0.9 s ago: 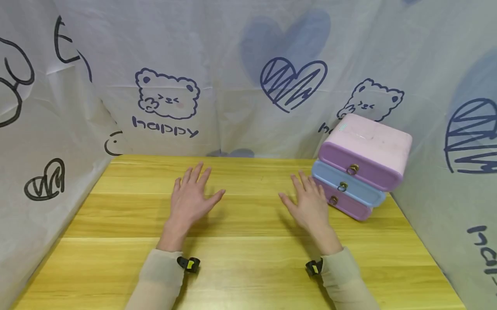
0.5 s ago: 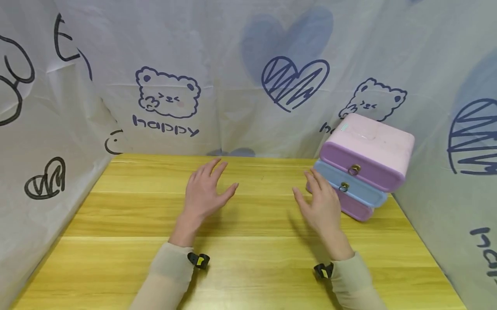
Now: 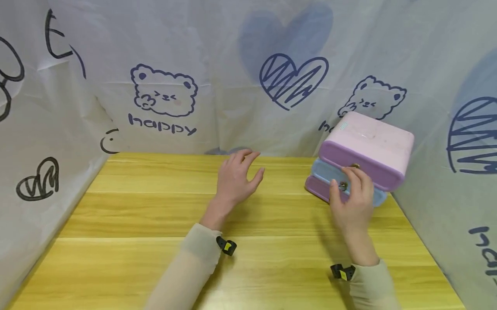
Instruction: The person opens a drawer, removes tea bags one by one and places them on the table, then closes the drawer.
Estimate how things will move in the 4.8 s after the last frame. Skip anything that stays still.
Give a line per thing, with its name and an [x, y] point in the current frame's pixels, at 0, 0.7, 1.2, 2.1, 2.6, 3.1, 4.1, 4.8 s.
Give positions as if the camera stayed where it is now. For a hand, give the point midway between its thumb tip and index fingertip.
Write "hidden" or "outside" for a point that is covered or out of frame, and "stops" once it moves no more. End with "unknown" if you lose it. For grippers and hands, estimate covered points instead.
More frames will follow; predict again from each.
pink three-drawer organizer: [361, 160] [361, 160] [362, 159] [328, 158] [295, 157] [264, 152] [241, 146] [241, 145]
purple drawer with metal knob: [359, 164] [359, 164] [358, 166] [325, 167] [295, 168] [265, 163] [240, 155] [242, 155]
left hand: [260, 160] [314, 148] [321, 141] [291, 147] [259, 154] [230, 152] [206, 146] [198, 142]
right hand: [332, 173] [393, 168] [397, 167] [364, 162] [331, 155] [298, 146] [275, 143] [279, 146]

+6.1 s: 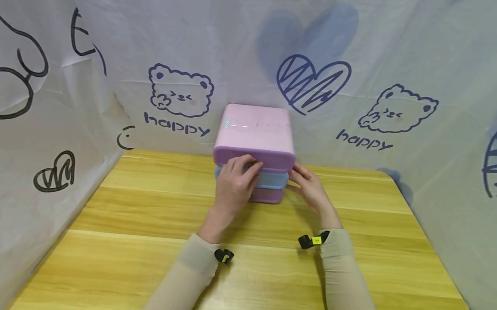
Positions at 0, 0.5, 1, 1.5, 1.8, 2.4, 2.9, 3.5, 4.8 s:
purple drawer with metal knob: [255, 159] [254, 159] [255, 159] [255, 159] [254, 159] [254, 162] [254, 166] [254, 170] [253, 181]
left hand: [258, 166] [257, 166] [256, 166] [256, 166] [256, 165] [256, 167] [257, 173] [257, 181] [256, 199]

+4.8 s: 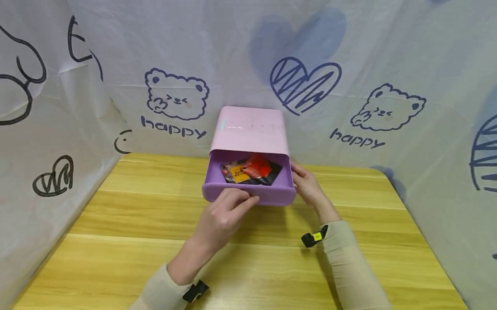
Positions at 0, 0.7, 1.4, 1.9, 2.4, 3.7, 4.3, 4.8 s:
left hand: [252, 198] [252, 208] [248, 202] [241, 169] [244, 173] [243, 182] [242, 176] [235, 178]

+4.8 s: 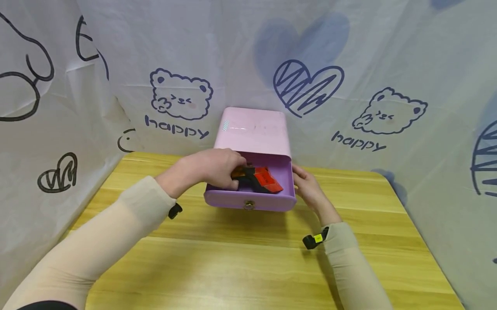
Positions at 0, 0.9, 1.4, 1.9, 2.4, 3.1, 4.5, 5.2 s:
black and yellow tea bag: [241, 172] [234, 165] [233, 164] [228, 166] [206, 157] [180, 149] [167, 157] [172, 166]
left hand: [238, 178] [233, 166] [231, 167] [221, 168] [205, 160] [179, 152] [172, 157] [169, 167]

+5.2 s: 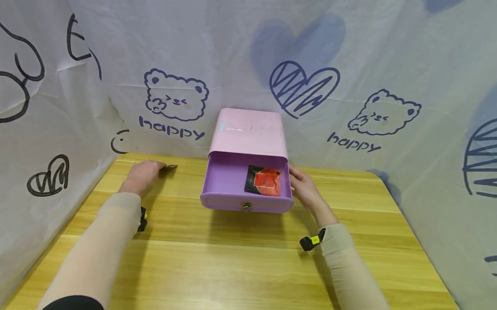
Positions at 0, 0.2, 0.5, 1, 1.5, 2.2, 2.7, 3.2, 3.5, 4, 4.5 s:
left hand: [164, 168] [163, 169] [163, 172] [163, 174] [163, 170] [173, 156] [181, 151] [205, 152] [225, 157] [245, 170] [252, 181]

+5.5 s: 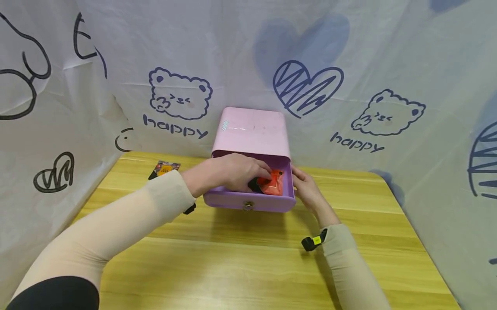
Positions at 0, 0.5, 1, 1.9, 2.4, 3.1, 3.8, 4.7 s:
red and black tea bag: [266, 182] [268, 182] [268, 181] [265, 177] [255, 170] [232, 156] [186, 147] [181, 159]
left hand: [262, 186] [262, 184] [260, 181] [257, 178] [248, 170] [222, 162] [184, 153] [181, 163]

